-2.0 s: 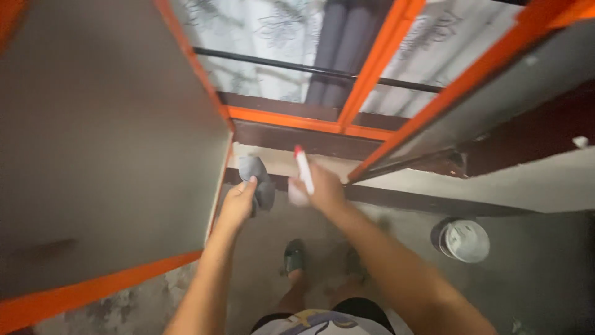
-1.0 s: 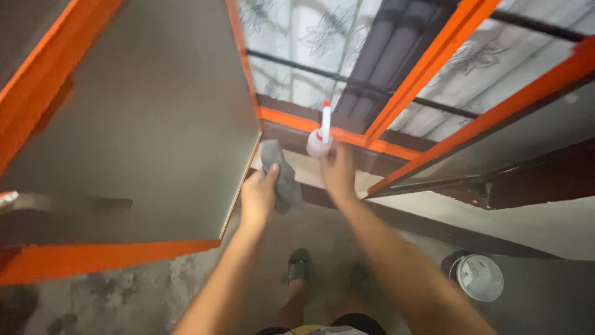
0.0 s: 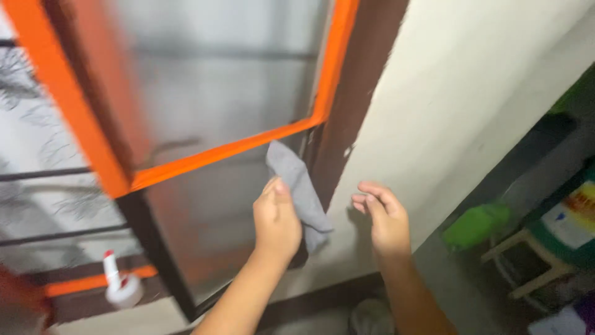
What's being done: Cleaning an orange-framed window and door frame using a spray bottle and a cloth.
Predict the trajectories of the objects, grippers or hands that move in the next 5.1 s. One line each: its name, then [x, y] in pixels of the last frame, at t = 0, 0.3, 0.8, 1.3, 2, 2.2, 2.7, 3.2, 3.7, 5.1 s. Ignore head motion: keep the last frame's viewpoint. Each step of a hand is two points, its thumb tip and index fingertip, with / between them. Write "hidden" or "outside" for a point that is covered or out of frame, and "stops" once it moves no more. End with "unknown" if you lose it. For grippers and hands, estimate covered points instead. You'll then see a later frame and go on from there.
gray cloth: [299, 194] [391, 97] outside outside outside outside outside [357, 140] [367, 105] [280, 215]
left hand: [278, 183]/[288, 202] [396, 114]/[394, 109] outside outside outside outside outside [372, 165]/[355, 141] [386, 134]/[379, 117] [292, 236]/[288, 227]
right hand: [369, 197]/[361, 187] [425, 175]/[413, 167] [445, 163]/[434, 154] [493, 58]/[481, 47] outside outside outside [464, 117]/[458, 104] [398, 149]/[394, 142] [360, 195]/[352, 188]

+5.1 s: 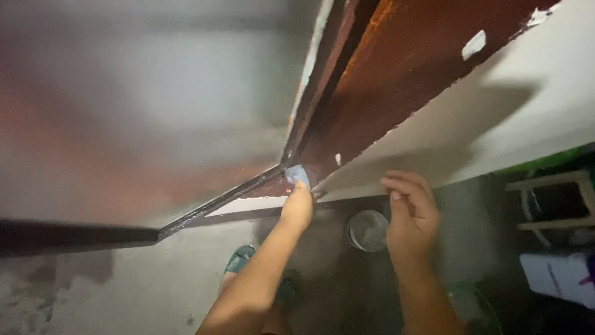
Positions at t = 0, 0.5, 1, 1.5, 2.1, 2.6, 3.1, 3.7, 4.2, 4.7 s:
gray cloth: [297, 177] [316, 180] [291, 171] [276, 168] [296, 206] [334, 179] [325, 173] [391, 82] [463, 46] hidden
left hand: [313, 199]/[307, 189] [310, 198]/[311, 189] [302, 182]/[291, 161] [285, 180]/[283, 160] [280, 201]/[285, 199] [270, 193]/[274, 192] [246, 224]/[255, 224] [334, 198]/[339, 182] [393, 171]/[398, 155] [516, 109]/[519, 82]
right hand: [396, 192]/[385, 183] [397, 184]/[390, 174] [378, 181]/[371, 174] [368, 184]/[359, 177] [312, 195]/[315, 184] [333, 180]/[340, 178] [315, 181]/[317, 180] [361, 92]/[373, 72] [428, 65]/[453, 28] outside

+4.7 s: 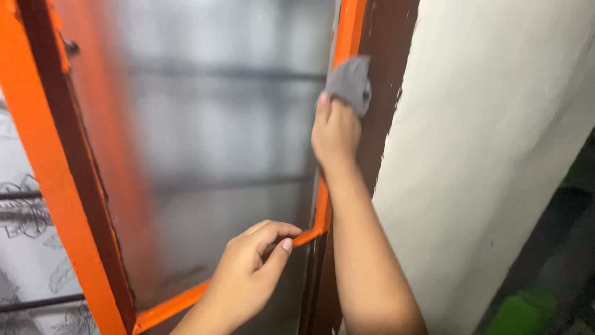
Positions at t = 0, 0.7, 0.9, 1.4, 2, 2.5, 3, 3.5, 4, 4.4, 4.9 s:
gray cloth: [350, 86] [379, 45] [397, 109] [383, 156] [277, 46] outside [286, 175] [375, 203] [486, 184] [508, 184] [330, 204]
orange-framed frosted window panel: [223, 261] [223, 261] [223, 261] [298, 229] [307, 210] [310, 210] [300, 216] [306, 227] [345, 229] [364, 230] [364, 239]
left hand: [289, 243]/[294, 232] [250, 185]/[252, 164] [232, 200]/[234, 175] [226, 178]/[229, 165] [209, 168]/[234, 156] [226, 174]/[236, 163] [235, 192]/[235, 178] [323, 233]/[294, 203] [454, 223]/[408, 191] [430, 235]/[410, 184] [260, 217]/[249, 200]
right hand: [322, 93]/[323, 109] [350, 57]/[354, 72] [371, 118]/[374, 128] [360, 169]/[363, 167] [247, 93]/[253, 73] outside [271, 199]/[273, 184] [376, 210]/[358, 215] [482, 197]/[460, 198] [481, 190]/[471, 203] [313, 217]/[320, 200]

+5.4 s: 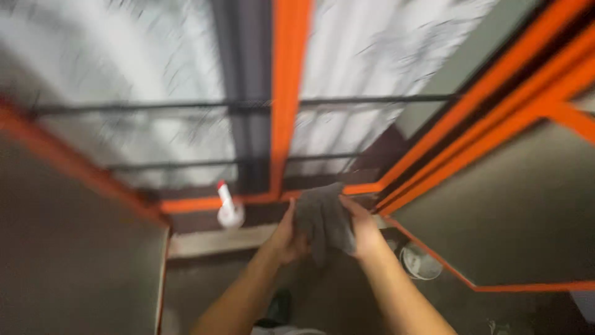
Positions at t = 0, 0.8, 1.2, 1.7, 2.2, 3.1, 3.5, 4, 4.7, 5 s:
gray cloth: [323, 221] [244, 234] [261, 217] [363, 209] [451, 198] [581, 90] [555, 90] [477, 137] [395, 182] [399, 196]
white spray bottle with red nozzle: [230, 210] [275, 191] [300, 213] [472, 231] outside hidden hidden outside [523, 268] [488, 296]
left hand: [292, 200]/[325, 209] [202, 221]/[243, 209] [231, 198]/[264, 193] [338, 171]/[375, 174] [422, 160]/[462, 161] [574, 34]/outside [551, 37]/[590, 52] [468, 96]/[505, 107] [387, 149]/[413, 161] [396, 163]/[423, 174]
right hand: [341, 200]/[325, 204] [266, 201]/[279, 170] [297, 210]/[299, 182] [469, 224]/[485, 186] outside unknown

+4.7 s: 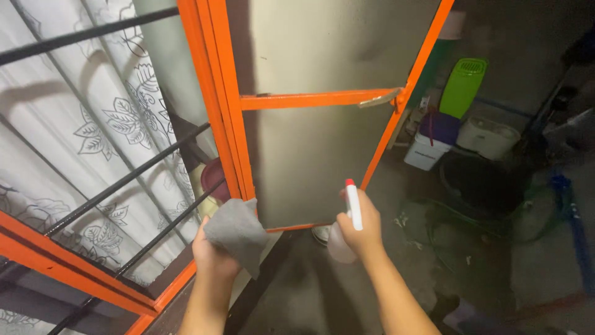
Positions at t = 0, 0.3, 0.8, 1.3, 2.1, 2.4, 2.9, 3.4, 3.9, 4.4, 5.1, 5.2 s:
gray cloth: [238, 233] [252, 239] [244, 262] [219, 316] [243, 291] [313, 188] [383, 84] outside outside outside outside outside
white spray bottle with red nozzle: [345, 229] [351, 271] [365, 277] [296, 260] [247, 244] [247, 244] [247, 244] hidden hidden hidden hidden hidden
left hand: [206, 218]/[233, 204] [223, 220]/[249, 207] [209, 252]/[232, 236] [176, 311]/[203, 280] [197, 307]/[219, 270] [270, 171]/[295, 160] [319, 76]/[308, 72] outside outside outside outside outside
right hand: [342, 214]/[344, 194] [337, 249]/[335, 231] [350, 253]/[348, 243] [279, 254]/[279, 231] [262, 237]/[248, 223] [309, 179]/[292, 177] [425, 57]/[390, 44] outside outside outside outside outside

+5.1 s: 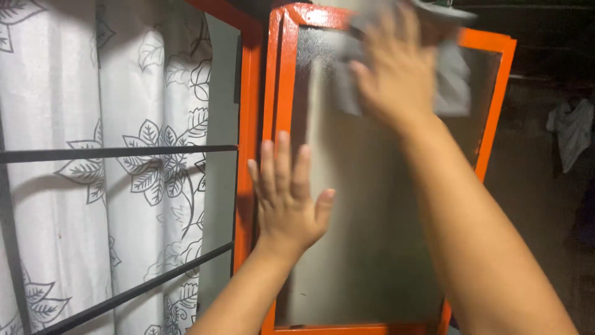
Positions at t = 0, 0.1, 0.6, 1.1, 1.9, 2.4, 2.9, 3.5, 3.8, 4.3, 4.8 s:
gray cloth: [404, 58] [351, 48] [432, 65] [323, 63] [362, 86] [399, 168] [326, 222] [319, 299] [287, 195] [267, 333] [353, 270]
left hand: [331, 188]/[302, 147] [333, 192]/[308, 153] [305, 193]/[273, 155] [303, 193]/[269, 156] [302, 206]/[269, 167] [291, 228]/[263, 184] [304, 259]/[281, 191] [248, 279]/[230, 197] [150, 273]/[138, 199] [194, 314]/[191, 243] outside/[221, 310]
right hand: [353, 69]/[369, 32] [302, 54]/[307, 15] [396, 57]/[399, 48] [292, 59]/[296, 33] [319, 100]/[338, 52] [347, 171]/[351, 137] [288, 251]/[280, 215] [279, 326]/[265, 288] [265, 226]/[251, 198] outside/[227, 334] [306, 326]/[294, 270]

